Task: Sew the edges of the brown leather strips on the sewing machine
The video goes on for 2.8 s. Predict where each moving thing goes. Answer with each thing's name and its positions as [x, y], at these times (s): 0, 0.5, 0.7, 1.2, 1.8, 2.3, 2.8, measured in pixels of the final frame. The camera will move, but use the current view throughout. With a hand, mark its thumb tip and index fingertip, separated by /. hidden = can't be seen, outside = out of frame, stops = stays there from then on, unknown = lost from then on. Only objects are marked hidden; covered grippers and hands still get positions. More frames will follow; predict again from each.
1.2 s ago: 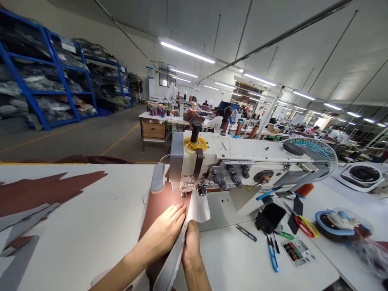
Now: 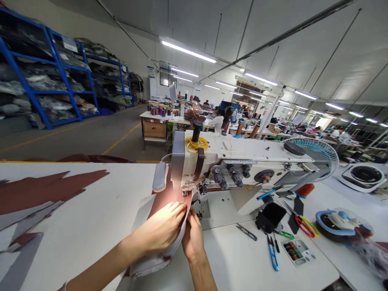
brown leather piece with grey fabric: [164, 214] [166, 205] [166, 203] [168, 208] [170, 206] [176, 210] [186, 219]

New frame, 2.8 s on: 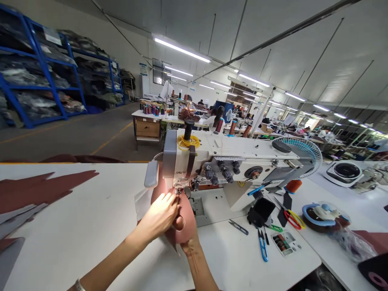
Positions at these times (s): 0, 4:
brown leather piece with grey fabric: [179, 217] [156, 198]
brown leather piece with grey fabric: [29, 192] outside

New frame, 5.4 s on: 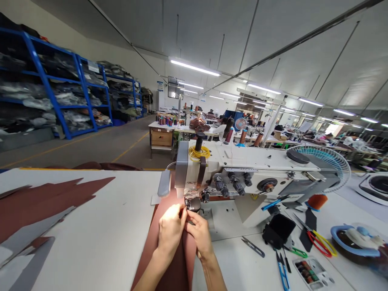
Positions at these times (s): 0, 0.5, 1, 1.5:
left hand: [184, 208]/[185, 209] [185, 221]/[190, 215] [188, 215]/[191, 211] [188, 213]/[190, 211]
right hand: [183, 223]/[183, 209] [186, 227]/[183, 212] [192, 222]/[188, 210] [190, 220]/[187, 209]

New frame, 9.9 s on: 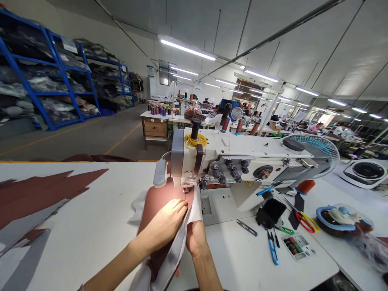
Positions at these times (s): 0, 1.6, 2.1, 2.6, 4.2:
brown leather piece with grey fabric: [165, 222] [167, 205] [169, 199] [171, 206] [180, 215]

